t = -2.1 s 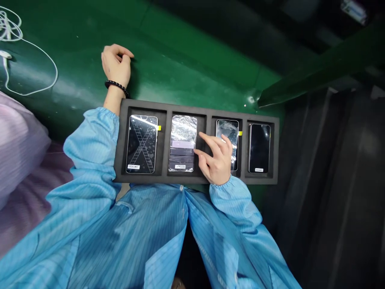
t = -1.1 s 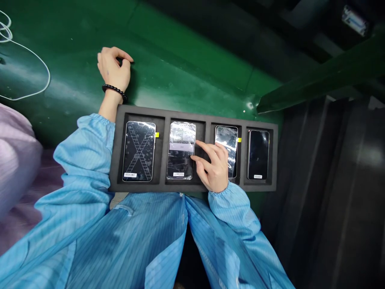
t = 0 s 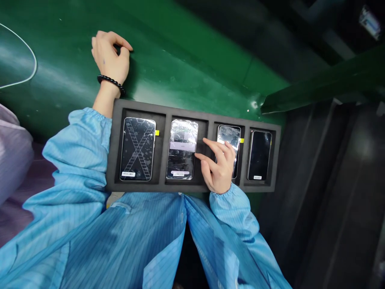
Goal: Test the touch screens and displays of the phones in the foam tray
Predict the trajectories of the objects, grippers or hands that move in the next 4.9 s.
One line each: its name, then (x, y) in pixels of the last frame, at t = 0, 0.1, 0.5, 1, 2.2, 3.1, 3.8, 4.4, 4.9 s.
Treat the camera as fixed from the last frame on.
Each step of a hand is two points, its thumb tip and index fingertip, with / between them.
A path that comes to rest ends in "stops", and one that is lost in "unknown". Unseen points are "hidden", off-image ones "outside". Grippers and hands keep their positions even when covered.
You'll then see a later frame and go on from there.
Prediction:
smartphone with yellow tab: (137, 149) (137, 149) (137, 149) (137, 149) (137, 149) (143, 152) (141, 162) (205, 263) (222, 250)
clear screen film with yellow tab: (137, 149) (137, 149) (137, 149) (137, 149) (137, 149) (143, 152) (141, 162) (205, 263) (222, 250)
left hand: (126, 52)/(132, 50) (125, 52)/(132, 50) (125, 52)/(132, 49) (125, 51)/(132, 48) (102, 56)/(111, 54) (152, 138)/(137, 112) (139, 146)/(135, 126) (190, 220)/(217, 221) (220, 215)/(233, 231)
right hand: (203, 159)/(194, 155) (188, 163)/(182, 156) (198, 161)/(192, 159) (200, 160)/(192, 157) (209, 172)/(203, 159) (209, 183)/(204, 177) (210, 183)/(203, 175) (231, 215)/(216, 210) (248, 242)/(231, 231)

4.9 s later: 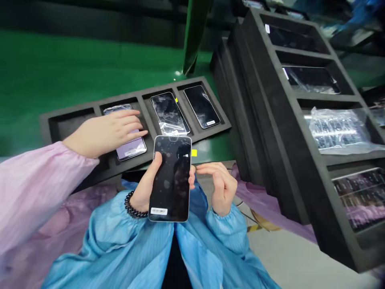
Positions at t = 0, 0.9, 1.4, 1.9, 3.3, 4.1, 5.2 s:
smartphone with yellow tab: (171, 178) (138, 176) (134, 180) (132, 171) (101, 162) (119, 177) (116, 164)
clear screen film with yellow tab: (171, 178) (138, 176) (134, 180) (132, 171) (101, 162) (119, 177) (116, 164)
left hand: (161, 150)/(190, 165) (121, 145)/(165, 156) (119, 151)/(163, 160) (116, 146)/(158, 143) (81, 136)/(130, 134) (108, 152)/(152, 156) (99, 142)/(141, 139)
right hand: (216, 172)/(198, 173) (178, 185)/(158, 151) (167, 175)/(156, 141) (141, 225)/(132, 194) (173, 225)/(161, 207) (175, 175)/(157, 143) (133, 231)/(119, 210)

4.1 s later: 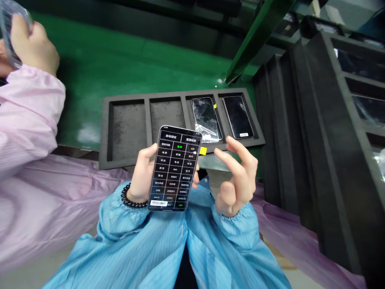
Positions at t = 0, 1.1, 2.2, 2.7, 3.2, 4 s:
smartphone with yellow tab: (175, 169) (170, 156) (172, 157) (178, 166) (182, 171) (189, 181)
clear screen film with yellow tab: (175, 169) (170, 156) (172, 157) (180, 166) (178, 193) (186, 187)
left hand: (162, 143)/(197, 156) (153, 132)/(187, 138) (154, 133)/(190, 141) (164, 140)/(200, 155) unknown
right hand: (225, 180)/(214, 147) (171, 220)/(156, 196) (176, 223)/(157, 201) (208, 145)/(208, 151) (193, 224)/(198, 217) (212, 136)/(200, 146)

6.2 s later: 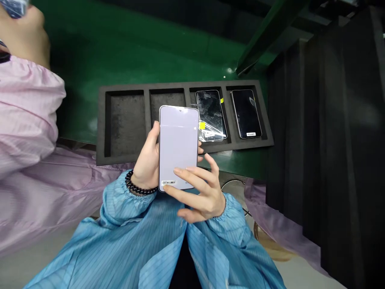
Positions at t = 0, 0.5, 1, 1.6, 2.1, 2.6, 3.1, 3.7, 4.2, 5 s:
smartphone with yellow tab: (179, 149) (180, 151) (180, 153) (180, 153) (179, 153) (177, 154) (176, 155) (177, 152) (174, 151) (175, 160)
clear screen film with yellow tab: (179, 149) (180, 151) (180, 153) (180, 153) (179, 153) (177, 154) (176, 155) (177, 152) (174, 151) (175, 160)
left hand: (158, 122)/(198, 134) (160, 124)/(199, 138) (161, 124)/(200, 139) (160, 125)/(200, 142) (159, 125)/(199, 142) (156, 125)/(197, 142) (158, 125)/(200, 135) (153, 124)/(192, 129) (150, 124)/(193, 141) (158, 130)/(204, 142)
right hand: (183, 216)/(167, 189) (180, 214)/(164, 190) (183, 218)/(166, 194) (183, 221)/(165, 195) (183, 223)/(165, 196) (181, 225)/(162, 198) (196, 207)/(179, 172) (179, 217)/(161, 181) (196, 219)/(174, 192) (217, 190)/(193, 159)

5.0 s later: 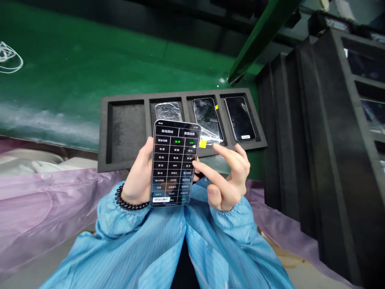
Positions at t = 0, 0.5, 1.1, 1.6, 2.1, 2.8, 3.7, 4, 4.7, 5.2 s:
smartphone with yellow tab: (175, 164) (175, 163) (120, 126) (129, 126) stops
clear screen film with yellow tab: (175, 164) (175, 163) (120, 126) (129, 126) stops
left hand: (159, 135)/(201, 144) (159, 138)/(202, 142) (88, 101)/(124, 105) (140, 141)/(141, 118) (143, 144)/(142, 122) (143, 141)/(144, 122) (141, 140)/(143, 122) (140, 142)/(142, 123) (140, 139)/(140, 118) (139, 141)/(140, 122)
right hand: (215, 188)/(192, 161) (208, 187)/(187, 165) (195, 146)/(188, 140) (189, 133)/(183, 130) (181, 122)/(181, 115) (180, 125)/(176, 125) (176, 129)/(171, 125) (179, 118)/(178, 109) (166, 121)/(165, 111) (161, 117)/(159, 108)

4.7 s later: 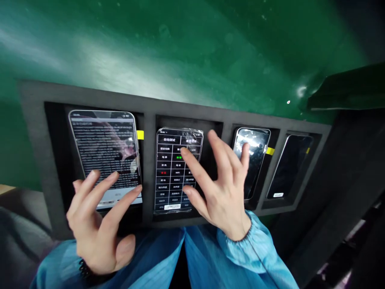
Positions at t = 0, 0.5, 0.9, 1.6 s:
left hand: (133, 238)/(134, 189) (131, 238)/(133, 188) (125, 238)/(133, 193) (126, 234)/(136, 193)
right hand: (185, 186)/(184, 150) (175, 171)/(173, 141) (178, 166)/(181, 136) (166, 194)/(162, 167)

